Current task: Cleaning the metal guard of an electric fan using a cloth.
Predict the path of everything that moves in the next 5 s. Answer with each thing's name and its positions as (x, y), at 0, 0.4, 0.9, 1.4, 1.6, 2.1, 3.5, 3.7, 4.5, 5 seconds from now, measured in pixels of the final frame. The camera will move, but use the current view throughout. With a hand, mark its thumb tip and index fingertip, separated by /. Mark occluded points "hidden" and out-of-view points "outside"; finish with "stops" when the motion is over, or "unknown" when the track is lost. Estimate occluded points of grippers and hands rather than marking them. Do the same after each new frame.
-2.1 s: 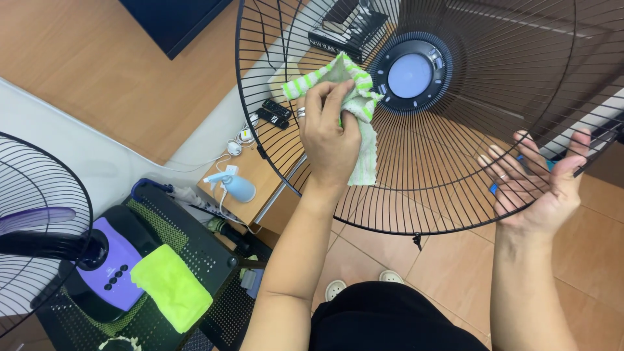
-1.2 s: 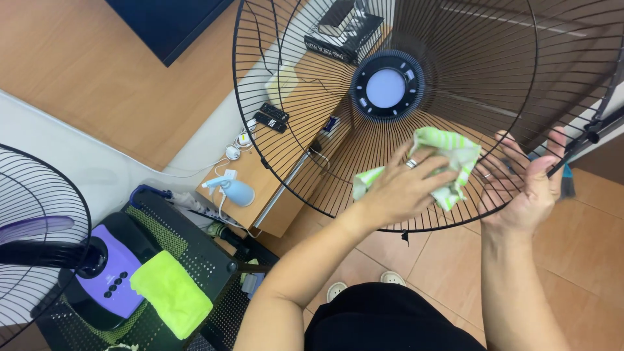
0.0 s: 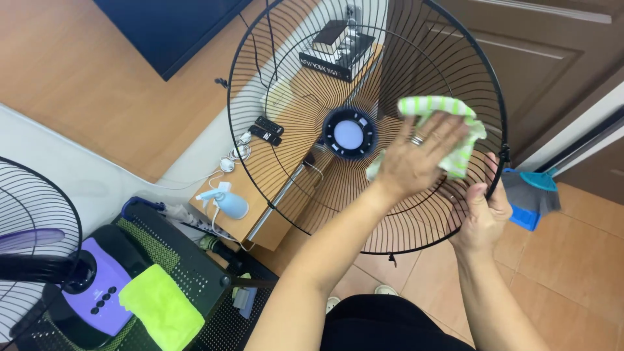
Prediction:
black wire fan guard: (355, 131) (342, 142) (356, 145) (375, 123) (393, 113) (404, 104) (421, 131) (424, 134) (445, 140) (451, 141)
green and white striped cloth: (439, 132) (426, 109) (393, 146) (378, 162) (393, 189) (380, 180) (477, 143) (441, 169) (421, 183) (424, 183)
left hand: (439, 157)/(464, 124) (431, 132)/(421, 86) (410, 175)/(404, 138) (398, 191)/(396, 158) (398, 222)/(404, 200) (339, 173)/(318, 159) (319, 188)/(317, 167) (325, 192)/(323, 168) (341, 205)/(331, 175) (348, 209)/(335, 177)
right hand: (483, 184)/(489, 155) (457, 190)/(468, 162) (470, 188)/(478, 162) (499, 176)/(504, 157) (512, 175)/(510, 162) (484, 189)/(473, 176) (468, 145)/(478, 144) (445, 171)/(455, 158) (415, 178)/(420, 160) (421, 178)/(428, 159)

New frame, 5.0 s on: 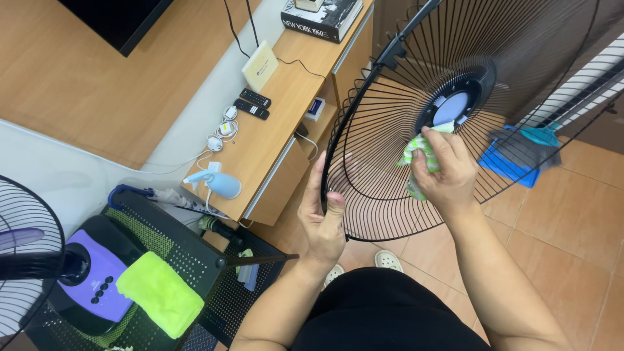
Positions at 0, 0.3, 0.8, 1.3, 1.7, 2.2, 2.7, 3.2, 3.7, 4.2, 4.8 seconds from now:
black wire fan guard: (452, 107) (456, 108) (458, 106) (459, 108) (461, 109) (463, 114) (460, 114) (462, 114) (467, 118) (469, 119) (465, 114)
green and white striped cloth: (422, 154) (426, 153) (426, 153) (426, 153) (427, 153) (427, 156) (430, 156) (419, 162) (428, 164) stops
left hand: (338, 192)/(323, 156) (341, 194)/(325, 155) (344, 194)/(328, 157) (348, 200)/(332, 159) (349, 200)/(334, 158) (352, 200)/(338, 159) (352, 193)/(339, 155) (363, 199)/(347, 162) (366, 197)/(350, 162) (375, 203)/(357, 166) (371, 205)/(354, 167)
right hand: (418, 149)/(426, 128) (421, 149)/(427, 130) (421, 149)/(426, 130) (421, 149)/(429, 131) (423, 148)/(431, 131) (419, 161)/(415, 144) (427, 142)/(435, 135) (427, 147)/(433, 144) (438, 146)/(443, 146) (446, 145)/(454, 145) (428, 145)/(432, 141)

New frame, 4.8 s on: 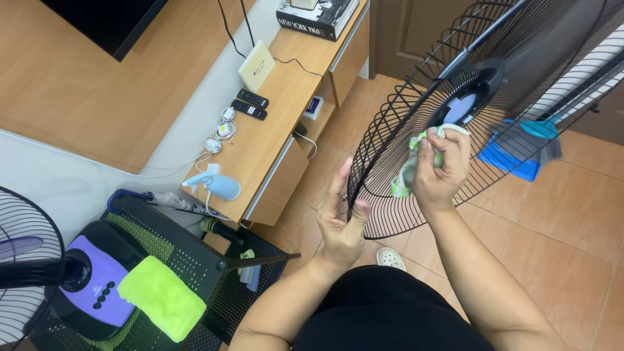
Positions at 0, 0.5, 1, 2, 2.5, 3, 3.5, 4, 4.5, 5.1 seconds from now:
black wire fan guard: (460, 108) (462, 108) (463, 109) (458, 109) (463, 112) (465, 114) (460, 113) (451, 110) (455, 110) (446, 101)
green and white striped cloth: (425, 156) (429, 158) (428, 157) (421, 158) (428, 160) (427, 162) (427, 160) (410, 163) (426, 161) (401, 136)
left hand: (367, 202)/(350, 164) (358, 195)/(341, 161) (362, 196)/(346, 159) (368, 200)/(349, 162) (364, 199)/(348, 163) (374, 201)/(357, 165) (377, 200)/(358, 161) (380, 201)/(359, 163) (360, 188)/(342, 154) (332, 165)/(325, 137)
right hand: (425, 140)/(429, 136) (431, 144)/(439, 146) (437, 136)/(440, 133) (416, 149)/(422, 145) (434, 141)/(437, 138) (439, 135)/(444, 139) (425, 140)/(432, 134) (404, 153)/(406, 147) (428, 144)/(441, 150) (393, 153)/(384, 142)

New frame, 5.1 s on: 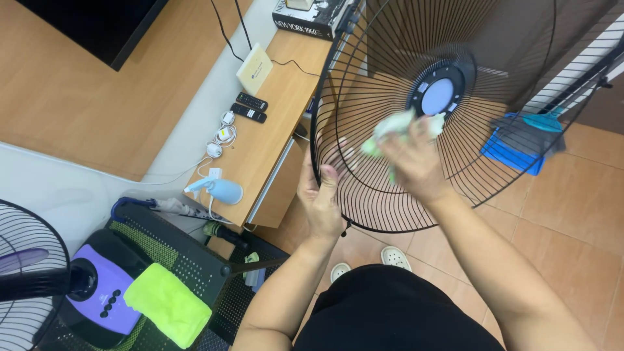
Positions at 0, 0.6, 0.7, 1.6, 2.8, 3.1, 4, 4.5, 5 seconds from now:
black wire fan guard: (441, 97) (427, 85) (417, 89) (426, 91) (428, 94) (437, 104) (460, 51) (492, 27) (476, 35)
green and white striped cloth: (398, 134) (408, 95) (466, 66) (401, 77) (389, 128) (388, 108) (406, 108) (376, 142) (428, 80)
left hand: (329, 164)/(322, 137) (307, 161)/(305, 135) (300, 161)/(297, 135) (315, 169)/(310, 141) (323, 170)/(310, 144) (325, 172)/(318, 145) (373, 217)/(345, 136) (341, 95)/(335, 47) (345, 142)/(330, 106)
right hand: (391, 151)/(381, 140) (421, 108)/(411, 99) (470, 82)/(477, 73) (406, 84)/(411, 52) (381, 145)/(382, 140) (358, 133)/(366, 96) (365, 155)/(407, 122) (365, 183)/(346, 171) (393, 99)/(430, 51)

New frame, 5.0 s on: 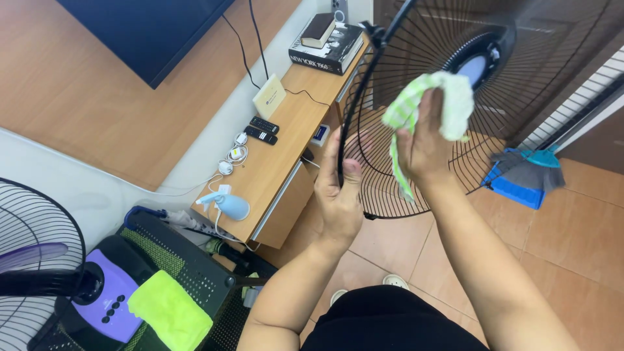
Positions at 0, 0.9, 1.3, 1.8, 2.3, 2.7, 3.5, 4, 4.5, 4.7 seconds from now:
black wire fan guard: (468, 76) (463, 91) (465, 95) (462, 104) (434, 93) (433, 81) (418, 100) (403, 101) (405, 97) (403, 94)
green and white striped cloth: (429, 112) (412, 100) (426, 65) (467, 55) (410, 145) (408, 163) (401, 169) (483, 154) (487, 180) (504, 147)
left hand: (356, 160)/(343, 130) (356, 164)/(346, 137) (356, 169)/(349, 140) (362, 169)/(350, 140) (328, 158)/(321, 133) (332, 151)/(321, 126) (393, 152)/(361, 112) (308, 175)/(329, 173) (274, 158)/(296, 173) (271, 158)/(294, 172)
right hand: (398, 128)/(431, 88) (363, 139)/(393, 87) (354, 138)/(389, 74) (414, 56)/(462, 16) (382, 175)/(387, 147) (388, 186)/(380, 167) (382, 199)/(388, 181) (529, 153)/(503, 127) (500, 168)/(494, 171) (521, 160)/(517, 153)

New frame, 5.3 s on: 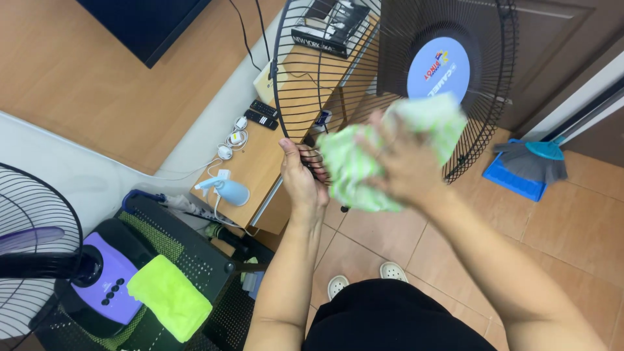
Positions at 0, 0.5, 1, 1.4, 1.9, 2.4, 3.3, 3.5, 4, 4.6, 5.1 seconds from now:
black wire fan guard: (414, 76) (413, 83) (394, 92) (415, 111) (403, 108) (405, 115) (373, 91) (368, 95) (395, 146) (396, 130) (391, 159)
green and white striped cloth: (390, 151) (422, 90) (408, 85) (358, 107) (397, 82) (358, 121) (378, 131) (360, 113) (387, 102) (360, 155) (461, 96)
left hand: (279, 140)/(302, 157) (285, 141)/(305, 155) (279, 147)/(301, 159) (304, 148)/(321, 149) (297, 143)/(317, 158) (305, 149)/(320, 133) (310, 167)/(334, 172) (303, 168)/(332, 156) (317, 170)/(329, 187) (365, 190)/(372, 164) (351, 184)/(351, 144)
right hand: (361, 179)/(358, 135) (386, 97)/(410, 44) (378, 89)/(391, 42) (299, 144)/(301, 102) (378, 73)/(392, 36) (319, 161)/(309, 134) (337, 162)/(375, 120) (322, 156)/(326, 102) (382, 60)/(382, 59) (329, 128)/(356, 124) (519, 41)/(497, 46)

